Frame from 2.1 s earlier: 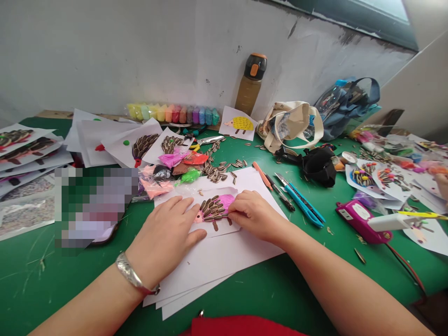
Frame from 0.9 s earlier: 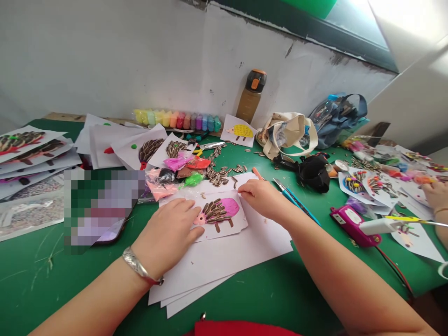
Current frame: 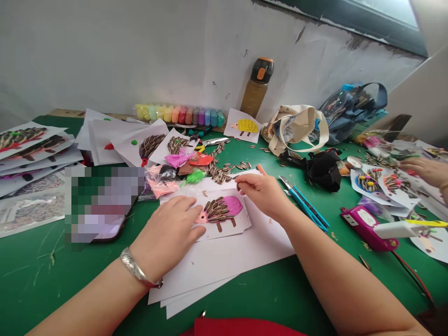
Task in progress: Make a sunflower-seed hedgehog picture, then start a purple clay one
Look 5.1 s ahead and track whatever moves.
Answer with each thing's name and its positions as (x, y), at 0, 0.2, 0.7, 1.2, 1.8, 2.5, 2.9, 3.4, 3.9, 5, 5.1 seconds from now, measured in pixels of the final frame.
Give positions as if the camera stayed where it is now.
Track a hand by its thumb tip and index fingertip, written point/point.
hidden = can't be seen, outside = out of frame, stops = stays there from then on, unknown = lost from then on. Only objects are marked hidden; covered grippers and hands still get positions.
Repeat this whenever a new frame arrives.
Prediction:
striped sunflower seed: (239, 189) (229, 194) (227, 197) (226, 198) (224, 198) (227, 199) (226, 199) (226, 199) hidden hidden hidden
right hand: (243, 184)/(235, 187) (235, 190)/(231, 196) (231, 193)/(228, 197) (230, 194)/(230, 199) (228, 195)/(227, 199) (235, 196)/(232, 203) (236, 192)/(233, 199) (240, 178)/(234, 182) (238, 194)/(233, 199) (235, 200)/(231, 205) (235, 200)/(230, 205)

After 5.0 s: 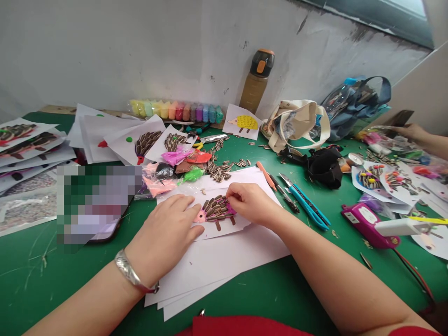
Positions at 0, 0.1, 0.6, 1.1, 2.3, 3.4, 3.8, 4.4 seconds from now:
striped sunflower seed: hidden hidden hidden hidden (237, 201) (228, 205) stops

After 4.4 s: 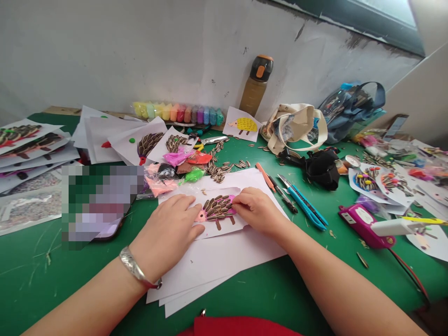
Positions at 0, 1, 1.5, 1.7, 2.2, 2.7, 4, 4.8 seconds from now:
striped sunflower seed: hidden hidden (238, 201) (235, 206) (233, 208) stops
right hand: (235, 204)/(233, 210) (221, 180)/(220, 186) (244, 196)/(242, 202) (241, 202)/(239, 208) (238, 203)/(238, 211) (237, 206)/(238, 215) (233, 213)/(241, 216) (239, 211)/(239, 215)

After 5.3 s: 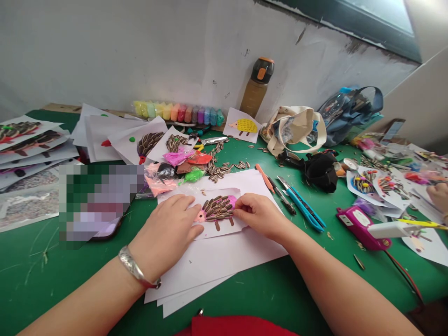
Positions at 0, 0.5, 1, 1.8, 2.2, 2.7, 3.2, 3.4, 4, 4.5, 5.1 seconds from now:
striped sunflower seed: hidden hidden hidden hidden hidden hidden hidden hidden (233, 177) (234, 199) (234, 199)
right hand: (237, 211)/(236, 215) (238, 181)/(229, 185) (225, 174)/(223, 180) (239, 198)/(235, 200) (238, 196)/(233, 199) (236, 196)/(232, 202) (239, 194)/(236, 196) (238, 196)/(235, 202) (235, 178)/(228, 181) (240, 196)/(237, 200) (240, 197)/(237, 203)

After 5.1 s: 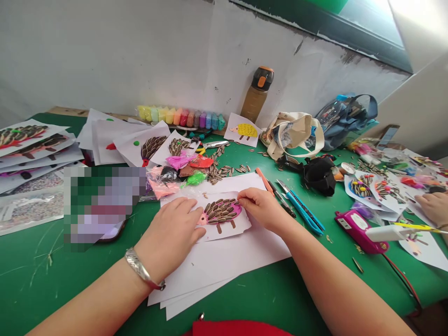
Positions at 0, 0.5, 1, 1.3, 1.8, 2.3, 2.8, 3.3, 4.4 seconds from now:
right hand: (242, 200)/(239, 206) (237, 202)/(234, 208) (242, 202)/(241, 209) (240, 202)/(239, 209) (242, 182)/(238, 190) (220, 176)/(216, 181) (245, 195)/(242, 200) (242, 204)/(238, 208) (242, 206)/(240, 212)

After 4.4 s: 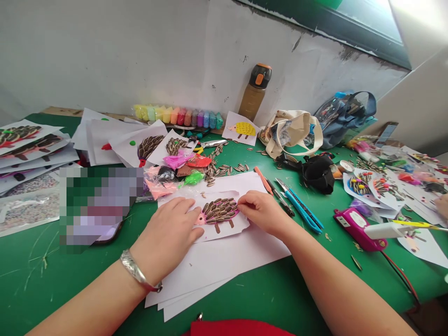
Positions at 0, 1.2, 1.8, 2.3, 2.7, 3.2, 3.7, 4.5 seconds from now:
right hand: (241, 205)/(238, 212) (215, 185)/(210, 190) (242, 207)/(239, 211) (242, 208)/(239, 213) (240, 209)/(236, 213) (243, 210)/(240, 215) (241, 211)/(238, 217) (216, 182)/(211, 187)

